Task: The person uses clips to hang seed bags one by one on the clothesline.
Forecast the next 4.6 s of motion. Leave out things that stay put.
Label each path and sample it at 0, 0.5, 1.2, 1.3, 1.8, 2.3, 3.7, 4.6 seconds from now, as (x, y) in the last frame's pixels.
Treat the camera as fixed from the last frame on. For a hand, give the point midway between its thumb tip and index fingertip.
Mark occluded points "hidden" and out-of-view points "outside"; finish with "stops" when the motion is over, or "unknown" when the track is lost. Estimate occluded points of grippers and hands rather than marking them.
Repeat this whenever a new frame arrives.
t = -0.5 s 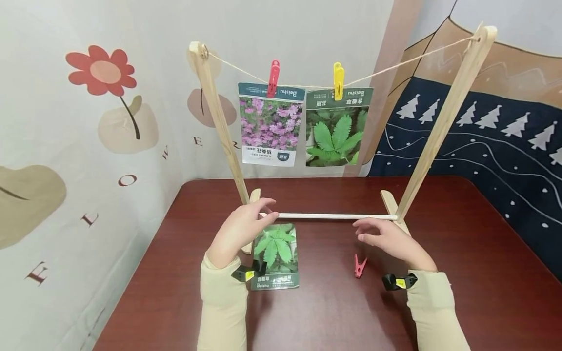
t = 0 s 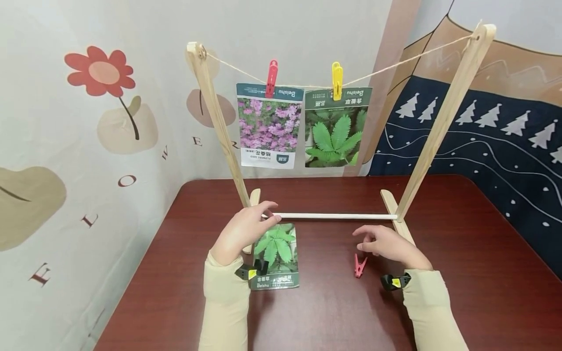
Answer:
green leaf seed packet: (276, 255) (276, 255) (276, 255) (276, 255) (276, 255) (276, 255) (278, 260) (303, 268)
pink-red clothespin: (359, 266) (359, 266) (360, 267) (360, 267) (360, 267) (359, 268) (354, 264) (357, 254)
left hand: (272, 212) (271, 215) (273, 220) (273, 220) (273, 223) (271, 228) (279, 235) (284, 236)
right hand: (349, 243) (349, 249) (351, 257) (350, 255) (352, 256) (356, 258) (351, 260) (354, 253)

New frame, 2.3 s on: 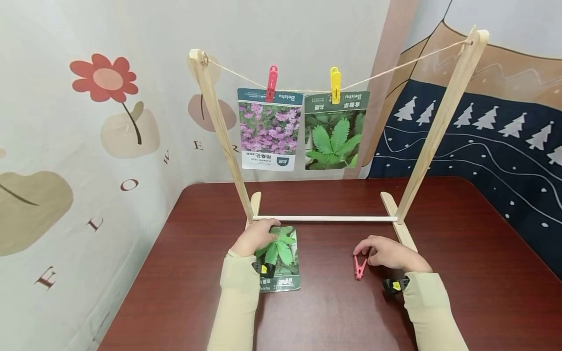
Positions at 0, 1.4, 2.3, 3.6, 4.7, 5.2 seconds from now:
green leaf seed packet: (278, 258) (279, 260) (303, 268) (311, 267) (324, 250) (325, 237)
pink-red clothespin: (359, 268) (354, 265) (357, 255) (360, 245) (366, 237) (368, 235)
left hand: (272, 229) (280, 237) (285, 237) (284, 243) (288, 237) (289, 231)
right hand: (356, 259) (351, 261) (354, 254) (361, 244) (365, 236) (366, 234)

